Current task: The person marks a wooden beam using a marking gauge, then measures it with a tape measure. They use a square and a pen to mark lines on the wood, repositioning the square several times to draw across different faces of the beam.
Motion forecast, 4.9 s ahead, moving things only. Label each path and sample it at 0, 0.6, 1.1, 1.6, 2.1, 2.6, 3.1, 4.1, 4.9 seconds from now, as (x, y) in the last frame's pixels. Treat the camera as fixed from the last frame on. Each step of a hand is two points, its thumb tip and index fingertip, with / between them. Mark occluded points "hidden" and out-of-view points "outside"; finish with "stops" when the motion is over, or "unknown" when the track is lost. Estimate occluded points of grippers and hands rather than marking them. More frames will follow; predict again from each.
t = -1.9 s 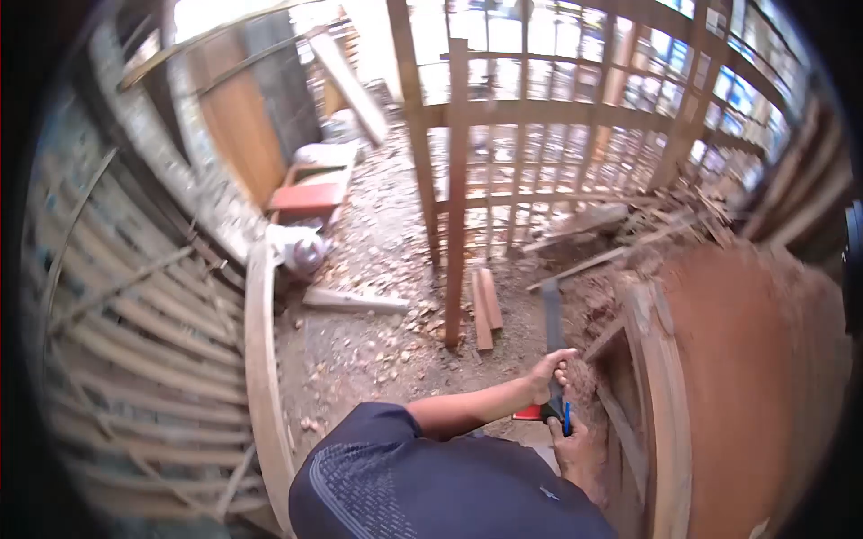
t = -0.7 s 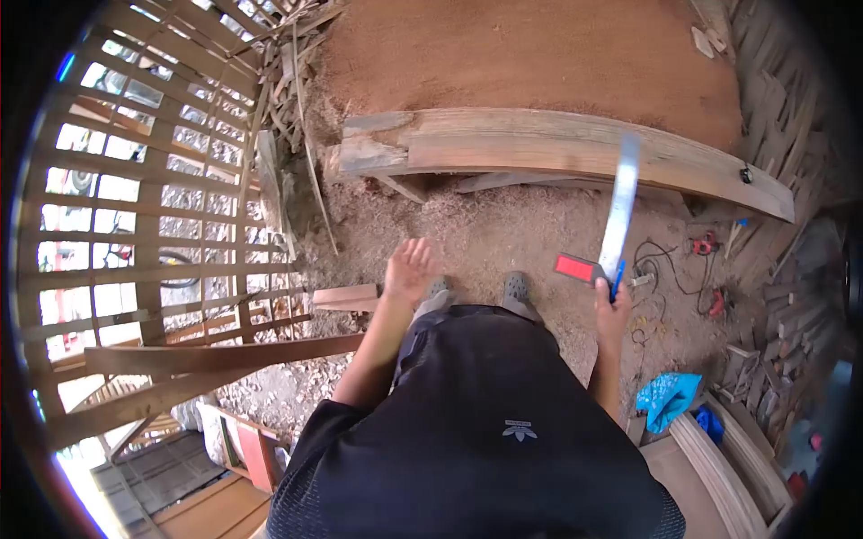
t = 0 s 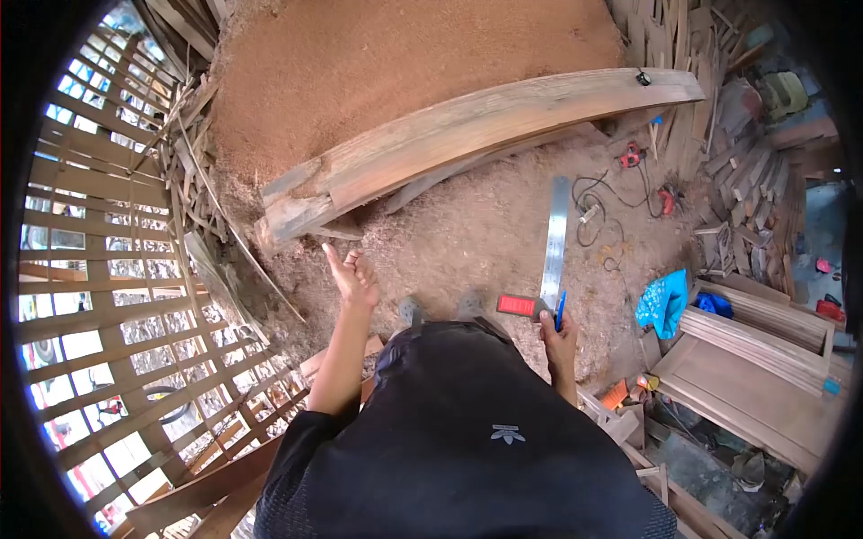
steel try square with red handle: (553, 269) (488, 187) (411, 150) (402, 148) stops
blue pen: (560, 311) (512, 227) (431, 182) (431, 176) (469, 166) (449, 174) (444, 180) (443, 176) (441, 195)
left hand: (322, 246)/(358, 253) (399, 234)/(384, 228) (416, 204)/(405, 147) (395, 200)/(409, 154) (394, 204)/(412, 161) (394, 202)/(410, 162) stops
right hand: (543, 310)/(541, 310) (499, 235)/(496, 232) (419, 188)/(417, 189) (419, 182)/(420, 182) (475, 147)/(448, 164) (431, 168)/(432, 163) (428, 173)/(428, 166) (426, 170)/(426, 164) (417, 186)/(413, 196)

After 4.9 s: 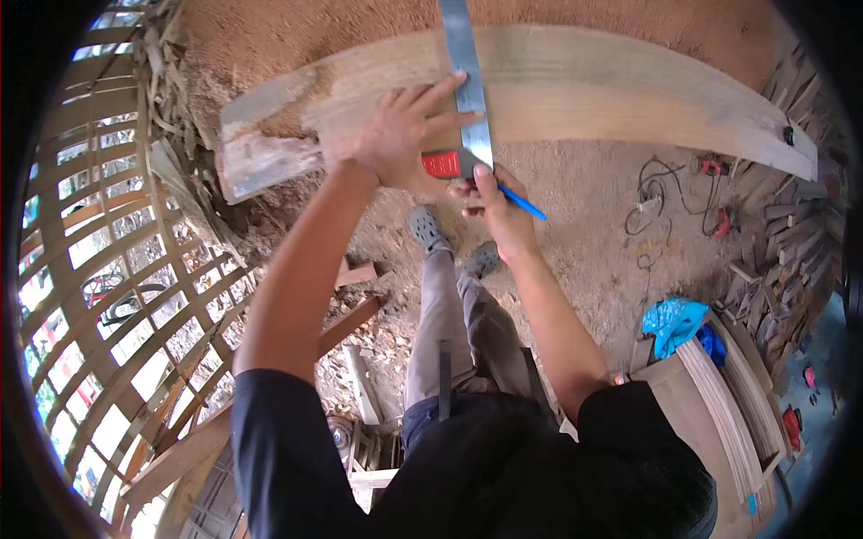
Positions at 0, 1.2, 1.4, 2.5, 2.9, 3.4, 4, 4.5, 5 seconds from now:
steel try square with red handle: (472, 115) (338, 106) (364, 89) stops
blue pen: (515, 199) (783, 139) (770, 136) (650, 309) (651, 317) (748, 201) (733, 154) stops
black tape measure with yellow blade: (789, 135) (789, 135) (774, 130) (613, 298) (631, 314) (763, 217) (744, 164) stops
left hand: (442, 179)/(481, 117) (387, 146)/(342, 128) (420, 177)/(359, 152) (611, 284)/(606, 251) (606, 279)/(595, 265) (383, 136)/(386, 129) (480, 129)/(473, 121) (490, 131)/(475, 121) (488, 130)/(474, 121)
right hand: (479, 170)/(466, 178) (787, 131)/(785, 127) (766, 132)/(770, 120) (609, 322)/(634, 265) (616, 324)/(620, 278) (736, 197)/(733, 170) (729, 160)/(717, 144) (723, 156)/(713, 138) (721, 155)/(711, 135)

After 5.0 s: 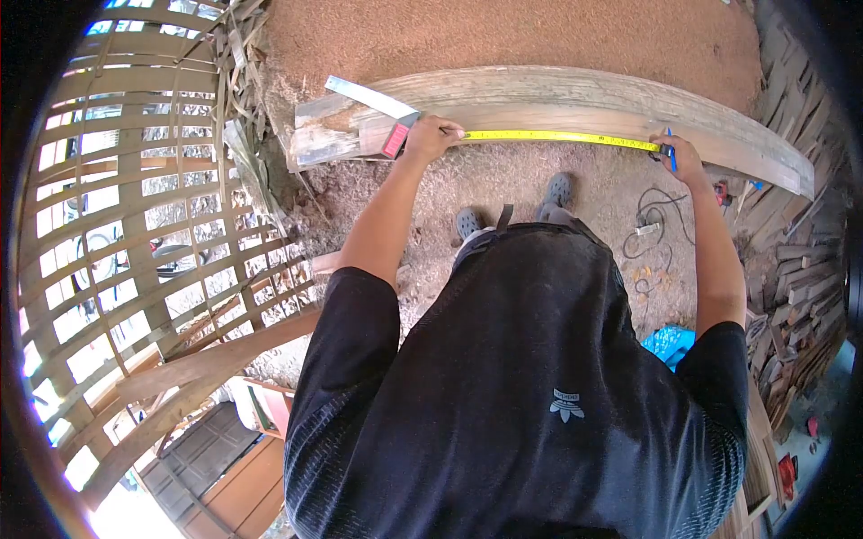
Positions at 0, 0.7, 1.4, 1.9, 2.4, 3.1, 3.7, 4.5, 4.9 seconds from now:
right hand: (665, 155)/(654, 138) (666, 158)/(657, 142) (655, 155)/(654, 139) (658, 149)/(660, 139) (673, 150)/(680, 145) stops

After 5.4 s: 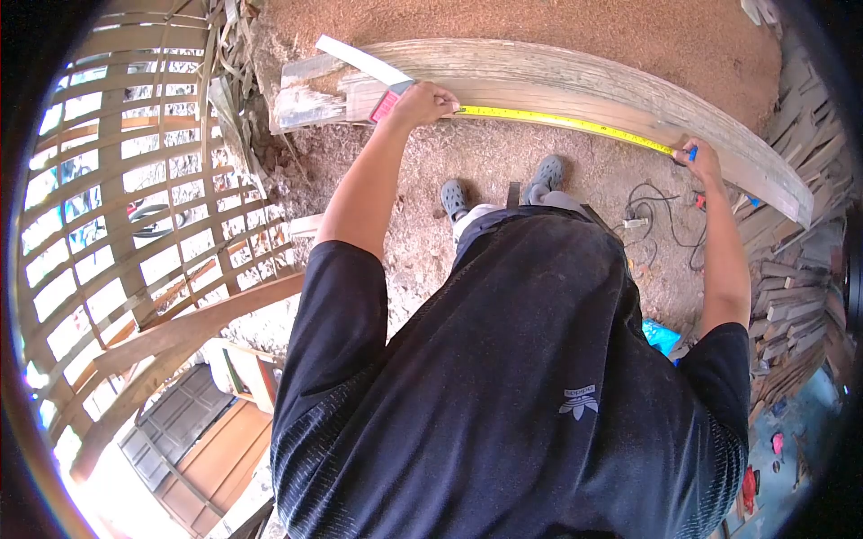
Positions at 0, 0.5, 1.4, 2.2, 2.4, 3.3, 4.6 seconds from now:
blue pen: (693, 154) (692, 152) (685, 151) (682, 148) (683, 148) (711, 170) (660, 178)
left hand: (458, 108)/(455, 103) (455, 109)/(454, 103) (453, 107)/(450, 103) (599, 109)/(595, 88) (660, 142)/(662, 109) (653, 147)/(662, 119) (653, 146)/(664, 121)
right hand: (675, 155)/(686, 152) (674, 156)/(684, 151) (673, 151)/(684, 148) (675, 155)/(684, 149) (675, 152)/(685, 145) (699, 146)/(699, 136) (645, 156)/(655, 152)

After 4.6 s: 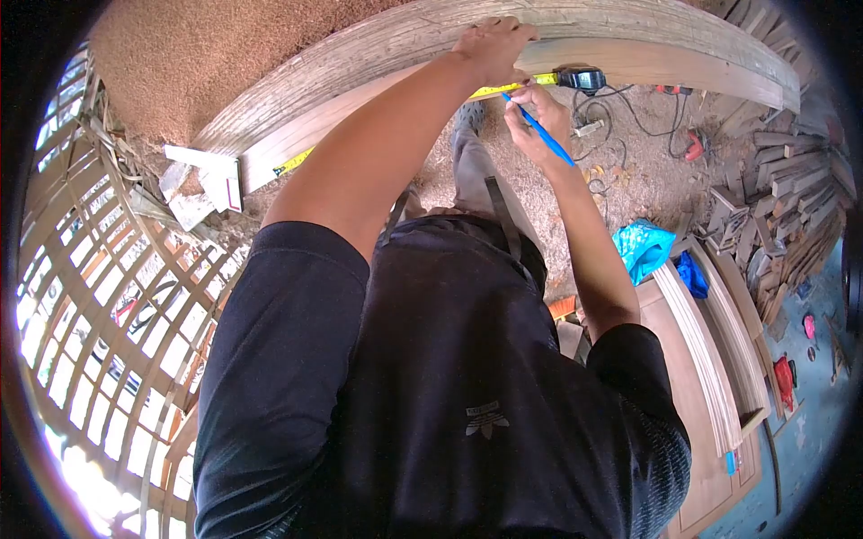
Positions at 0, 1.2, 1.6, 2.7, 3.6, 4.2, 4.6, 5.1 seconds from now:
blue pen: (538, 129) (539, 129) (570, 132) (568, 92) (577, 105) (583, 114) (586, 125) (695, 35)
black tape measure with yellow blade: (581, 80) (581, 79) (585, 79) (563, 79) (565, 79) (567, 92) (565, 99) (695, 43)
left hand: (527, 79)/(534, 37) (527, 79)/(533, 37) (528, 81)/(534, 36) (491, 89)/(496, 59) (486, 96)/(489, 82) (484, 100)/(479, 96) (499, 120)/(494, 112) (429, 162)/(411, 129)
right hand: (508, 106)/(518, 97) (506, 109)/(519, 98) (532, 101)/(546, 91) (550, 77)/(576, 58) unknown

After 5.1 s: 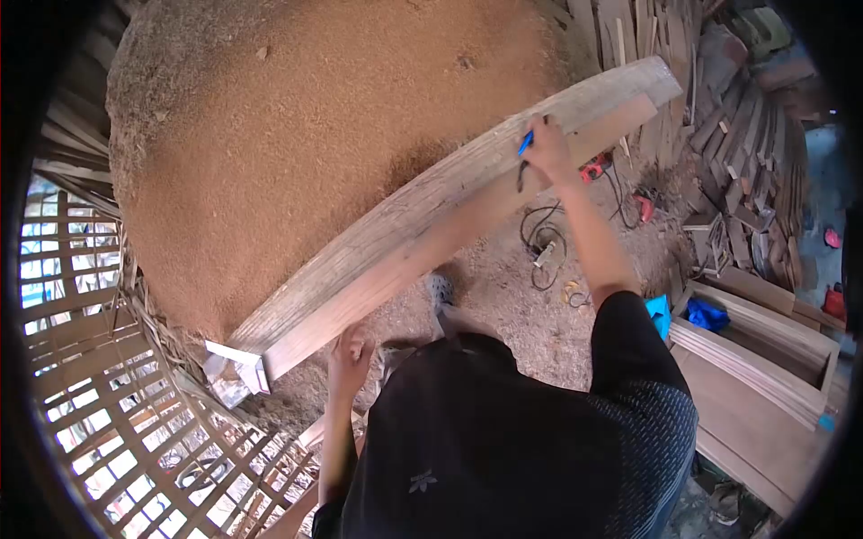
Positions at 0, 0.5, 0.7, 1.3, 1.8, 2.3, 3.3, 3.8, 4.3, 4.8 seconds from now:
steel try square with red handle: (245, 358) (245, 358) (245, 358) (247, 356) (386, 291) (391, 273) stops
blue pen: (527, 140) (545, 122) (558, 133) (485, 361) (440, 333) (443, 311) (445, 312) (433, 306) (436, 300) (439, 301)
black tape measure with yellow blade: (533, 146) (547, 125) stops
left hand: (373, 343)/(358, 325) (353, 374)/(338, 361) (298, 375)/(278, 369) (270, 372)/(256, 367) (393, 338)/(384, 316) (391, 317)/(393, 276) stops
right hand: (520, 140)/(529, 125) (540, 122)/(544, 105) (546, 127)/(540, 105) (469, 341)/(464, 325) (405, 319)/(410, 306) (409, 297)/(411, 288) (412, 296)/(414, 286) (421, 291)/(417, 285) stops

